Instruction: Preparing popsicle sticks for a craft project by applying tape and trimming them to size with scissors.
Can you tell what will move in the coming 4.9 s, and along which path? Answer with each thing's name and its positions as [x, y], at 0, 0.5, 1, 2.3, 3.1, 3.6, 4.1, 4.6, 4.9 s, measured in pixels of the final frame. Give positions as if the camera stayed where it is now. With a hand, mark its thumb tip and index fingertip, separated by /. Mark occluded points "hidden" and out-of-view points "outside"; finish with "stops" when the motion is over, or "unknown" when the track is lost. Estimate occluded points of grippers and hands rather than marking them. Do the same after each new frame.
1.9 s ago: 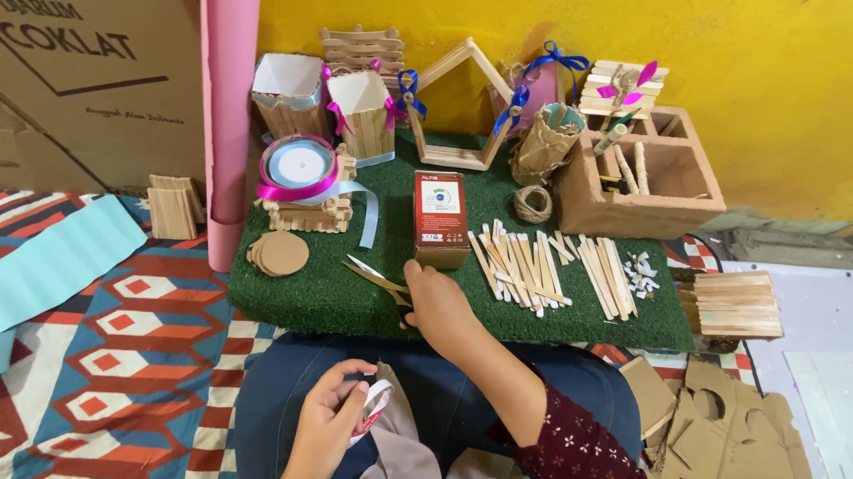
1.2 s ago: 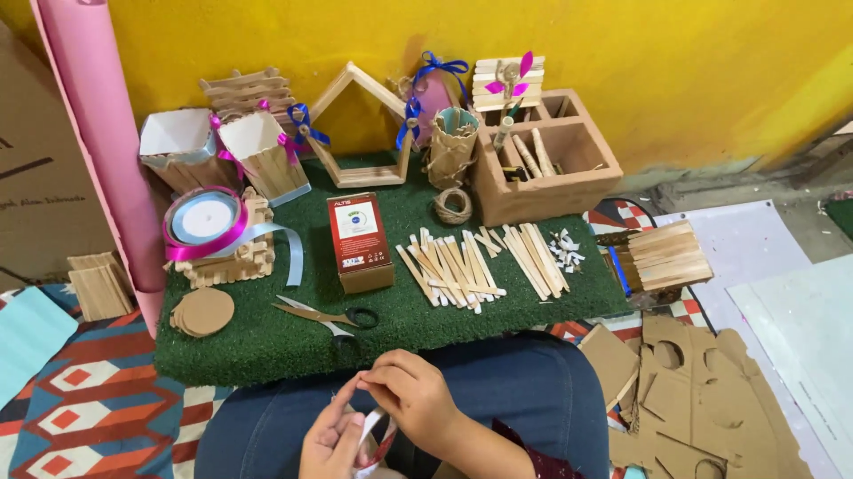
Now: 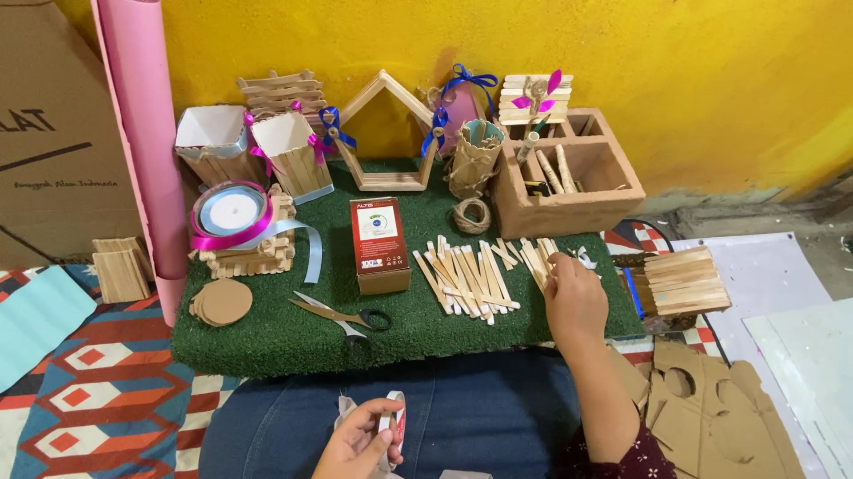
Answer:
white tape roll: [393, 423] [394, 424] [397, 410] [395, 432] [391, 425] [378, 395] [357, 397] [326, 386] [319, 390]
wooden popsicle stick: hidden [552, 271] [483, 324] [402, 443] [406, 445] [432, 291] [433, 303] stops
left hand: [389, 436]/[399, 407] [389, 433]/[399, 409] [397, 427]/[389, 374] [414, 444]/[418, 430] [408, 424]/[415, 408] [382, 413]/[381, 368] [367, 420]/[348, 375] [347, 430]/[321, 370] [350, 423]/[325, 376]
right hand: [556, 283]/[552, 261] [548, 281]/[555, 262] [490, 342]/[502, 319] [419, 425]/[419, 416] [427, 400]/[429, 386] [445, 335]/[450, 319] [371, 351]/[372, 345] [333, 414]/[332, 386] [341, 410]/[344, 405]

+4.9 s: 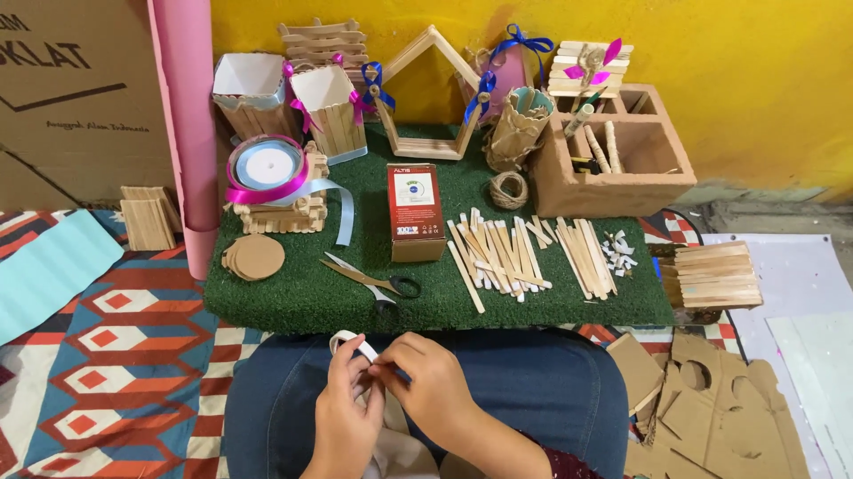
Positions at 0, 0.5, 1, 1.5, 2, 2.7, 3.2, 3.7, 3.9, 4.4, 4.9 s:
black-handled scissors: [371, 282] [371, 282] [371, 282] [383, 295] [429, 375] [431, 400] [413, 392] [356, 287] stops
white tape roll: [353, 353] [351, 350] [369, 365] [352, 376] [372, 380] [388, 394] [375, 399] [333, 409] [344, 411] [369, 390] [400, 388]
left hand: [379, 387]/[357, 339] [377, 386]/[368, 342] [362, 379]/[362, 361] [344, 380]/[346, 358] [370, 384]/[372, 366] [392, 411]/[400, 388] [376, 418]/[384, 389] [321, 395]/[322, 378] [328, 392]/[330, 376] [360, 383]/[356, 354] [397, 399]/[384, 350]
right hand: [377, 374]/[380, 369] [379, 372]/[387, 365] [383, 350]/[389, 327] [410, 313]/[406, 293] [436, 436]/[437, 392] [453, 452]/[450, 413] [450, 417]/[437, 387] [382, 309]/[386, 286] [377, 310]/[378, 288] [366, 369]/[367, 363] [396, 361]/[398, 358]

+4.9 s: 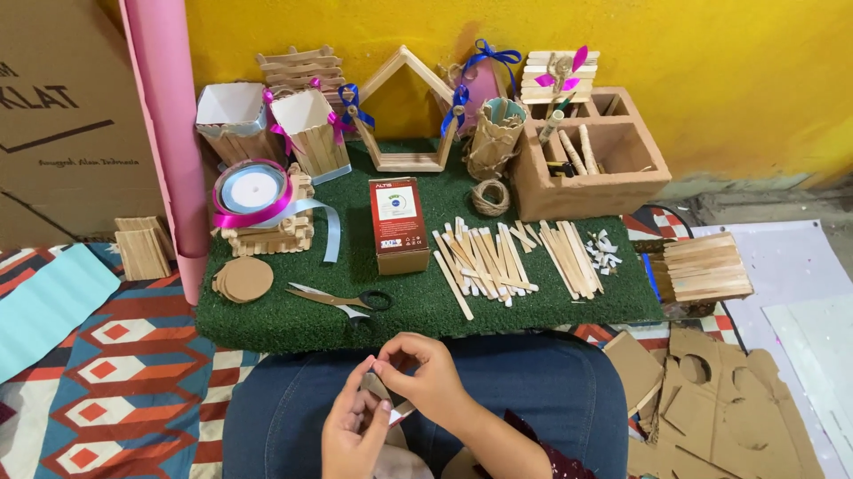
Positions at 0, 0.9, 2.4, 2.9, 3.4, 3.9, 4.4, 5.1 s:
white tape roll: [388, 399] [399, 394] [386, 369] [392, 369] [391, 373] [387, 378] [354, 417] [508, 365]
wooden popsicle stick: hidden [429, 339] [399, 408] [393, 399] [388, 400] [387, 403] [518, 257] [526, 261]
left hand: [386, 410]/[371, 362] [431, 419]/[427, 368] [430, 388]/[435, 377] [417, 386]/[428, 373] [412, 391]/[421, 378] [416, 398]/[422, 380] [354, 430]/[343, 386] [387, 399]/[378, 368]
right hand: [379, 372]/[380, 368] [473, 363]/[482, 343] [441, 379]/[445, 380] [446, 374]/[450, 373] [443, 378]/[439, 382] [434, 401]/[433, 387] [527, 288]/[539, 287] [523, 372]/[516, 363]

